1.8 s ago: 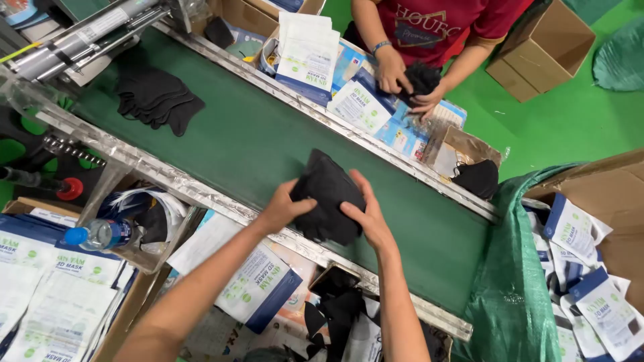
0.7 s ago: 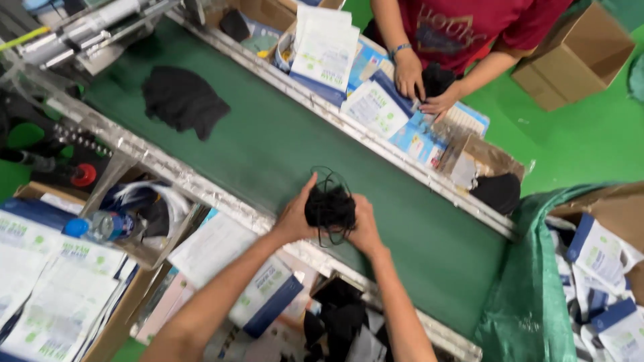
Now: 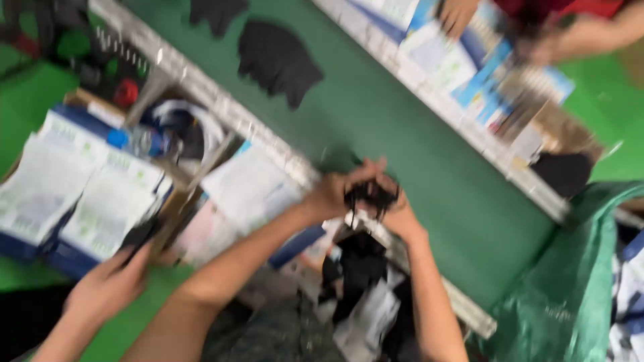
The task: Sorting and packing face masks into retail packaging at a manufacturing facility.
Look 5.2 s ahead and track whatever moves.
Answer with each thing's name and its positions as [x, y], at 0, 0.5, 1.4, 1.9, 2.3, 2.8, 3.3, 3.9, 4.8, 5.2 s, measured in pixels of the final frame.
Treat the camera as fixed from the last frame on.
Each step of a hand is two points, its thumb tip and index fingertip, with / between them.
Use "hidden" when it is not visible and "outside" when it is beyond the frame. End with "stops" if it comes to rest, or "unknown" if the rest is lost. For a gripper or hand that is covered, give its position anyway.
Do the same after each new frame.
stack of black face masks: [369, 195] [389, 255] hidden hidden hidden hidden hidden hidden hidden hidden
white and blue mask pouch: [262, 201] [265, 204] [284, 281] [265, 296] [287, 300] hidden hidden hidden hidden hidden
stack of black face masks: hidden hidden [165, 151] [165, 151] [165, 151] [165, 151] [173, 141] [193, 249] [209, 246] [170, 233]
left hand: [371, 207]/[378, 161] [304, 244]/[301, 236] [312, 277]/[321, 251] [305, 289]/[314, 269] [328, 276]/[324, 265] [221, 183]/[207, 169] [183, 146]/[173, 139] [217, 224]/[219, 202] [214, 206]/[231, 200] [194, 203]/[196, 192]
right hand: [362, 206]/[374, 180] [373, 264]/[391, 246] [336, 275]/[336, 268] [320, 287]/[317, 277] [342, 274]/[347, 277] unknown

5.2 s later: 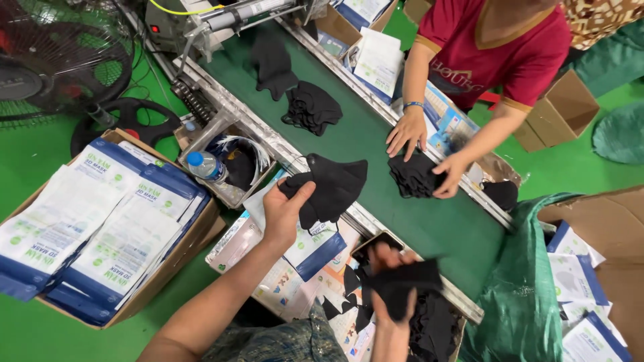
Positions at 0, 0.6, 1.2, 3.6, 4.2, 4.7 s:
stack of black face masks: [327, 189] [394, 217] [306, 234] hidden [282, 216] [355, 289]
left hand: [311, 186]/[308, 181] [327, 230]/[314, 194] [299, 227]/[304, 223] [168, 219]/[175, 207] [269, 208]/[282, 213] [341, 288]/[346, 285]
right hand: [411, 262]/[406, 257] [408, 230]/[410, 215] [378, 262]/[395, 229] [207, 88]/[214, 78] [293, 253]/[298, 220] [410, 309]/[413, 301]

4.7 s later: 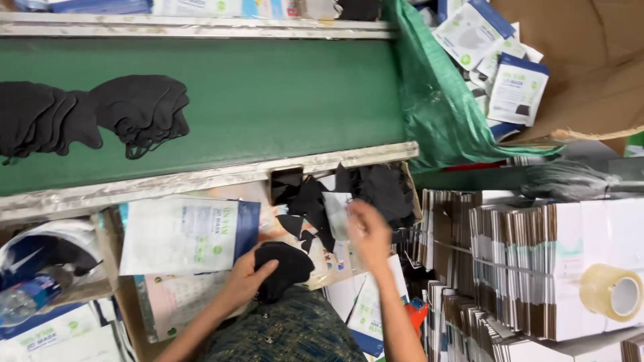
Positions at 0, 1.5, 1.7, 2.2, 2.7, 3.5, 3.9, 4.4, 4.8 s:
stack of black face masks: [282, 267] [309, 225] [312, 248] [314, 224] [273, 256] [284, 250] [269, 263] [259, 265] [246, 296]
single black face mask: hidden [385, 226] [323, 226] hidden hidden hidden hidden hidden hidden
left hand: [277, 263]/[281, 252] [300, 210]/[303, 200] [306, 237]/[313, 217] [233, 264]/[235, 256] [269, 273]/[260, 262] [278, 266]/[264, 235] [252, 273]/[257, 253] [207, 255]/[241, 240] [221, 255]/[242, 236]
right hand: [350, 221]/[350, 207] [395, 229]/[393, 211] [328, 245]/[332, 218] [319, 240]/[325, 223] [288, 267]/[328, 231] [284, 266]/[293, 232] [302, 271]/[307, 229] [347, 276]/[336, 246] outside/[296, 300]

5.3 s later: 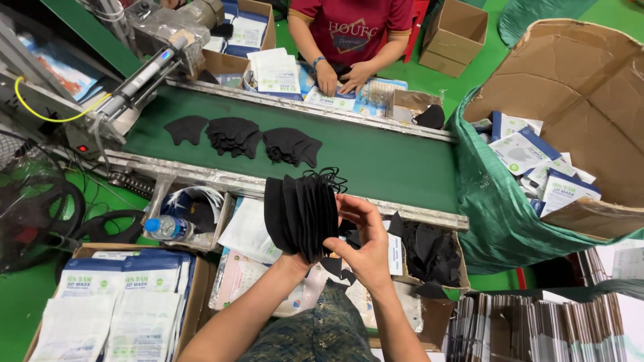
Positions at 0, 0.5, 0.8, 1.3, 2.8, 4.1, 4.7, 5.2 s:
stack of black face masks: [302, 215] [308, 208] [304, 206] [309, 208] [489, 249] [335, 284] [309, 292] [347, 344]
left hand: [305, 205]/[324, 196] [301, 206]/[323, 199] [295, 199]/[313, 188] [295, 201]/[312, 189] [422, 234]/[421, 231] [318, 300]/[320, 291] [296, 300]/[305, 289] [308, 281]/[307, 280]
right hand: [324, 241]/[345, 198] [342, 215]/[345, 196] [315, 222]/[325, 191] [332, 215]/[340, 188] [505, 263]/[518, 262] [339, 308]/[365, 270] [313, 310]/[324, 288] [333, 343]/[337, 338]

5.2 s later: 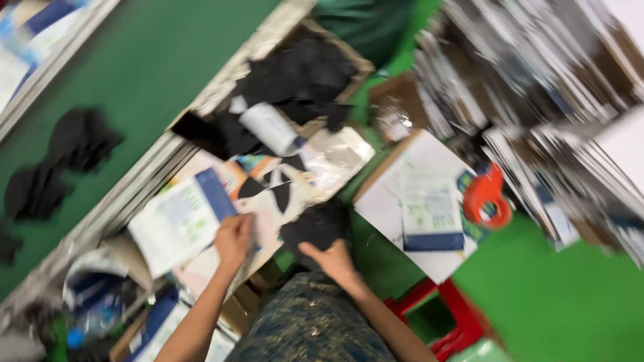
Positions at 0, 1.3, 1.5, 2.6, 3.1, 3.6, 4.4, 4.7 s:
stack of black face masks: [317, 231] [213, 182] [171, 192] hidden hidden hidden hidden hidden
white and blue mask pouch: [183, 221] [183, 221] [183, 221] [234, 162] [231, 134] outside hidden hidden
stack of black face masks: [82, 139] [82, 139] [82, 139] [82, 139] [82, 139] [132, 128] [197, 45] [172, 70]
left hand: [245, 220]/[245, 219] [186, 200]/[185, 196] [164, 203]/[133, 181] [160, 167]/[155, 156] [136, 131]/[136, 129] [95, 114]/[30, 117] [90, 146]/[107, 137] [103, 95]/[95, 89]
right hand: [302, 246]/[306, 235] [205, 192]/[210, 180] [189, 191]/[172, 171] [135, 174]/[108, 155] [162, 126]/[163, 121] outside [85, 39]/[84, 39] [101, 78]/[103, 50]

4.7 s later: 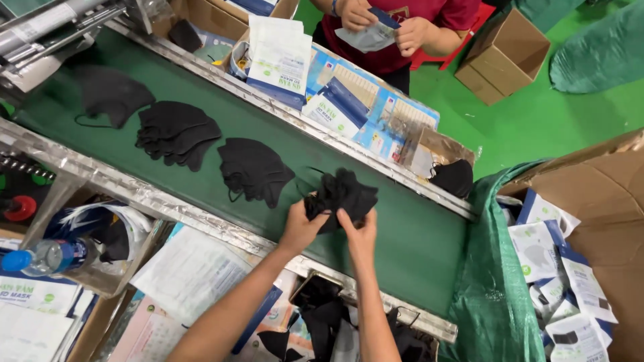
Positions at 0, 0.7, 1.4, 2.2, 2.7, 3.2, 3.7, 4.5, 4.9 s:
stack of black face masks: [342, 198] [339, 256] [311, 321] hidden hidden hidden hidden hidden hidden
white and blue mask pouch: [204, 284] [204, 284] [213, 273] [264, 327] outside outside hidden hidden hidden
stack of black face masks: [178, 134] [178, 134] [178, 134] [178, 134] [178, 134] [178, 134] [195, 147] [354, 257] [316, 194]
left hand: [331, 217]/[330, 201] [322, 256]/[343, 243] [266, 311]/[264, 306] outside/[291, 346] outside [310, 347]/[302, 347] [223, 180]/[198, 126] [251, 223]/[258, 199] [308, 223]/[308, 206]
right hand: [345, 215]/[363, 201] [330, 236]/[353, 196] [294, 342]/[313, 317] outside outside outside outside/[537, 361] [368, 254]/[366, 222] [317, 213]/[333, 194]

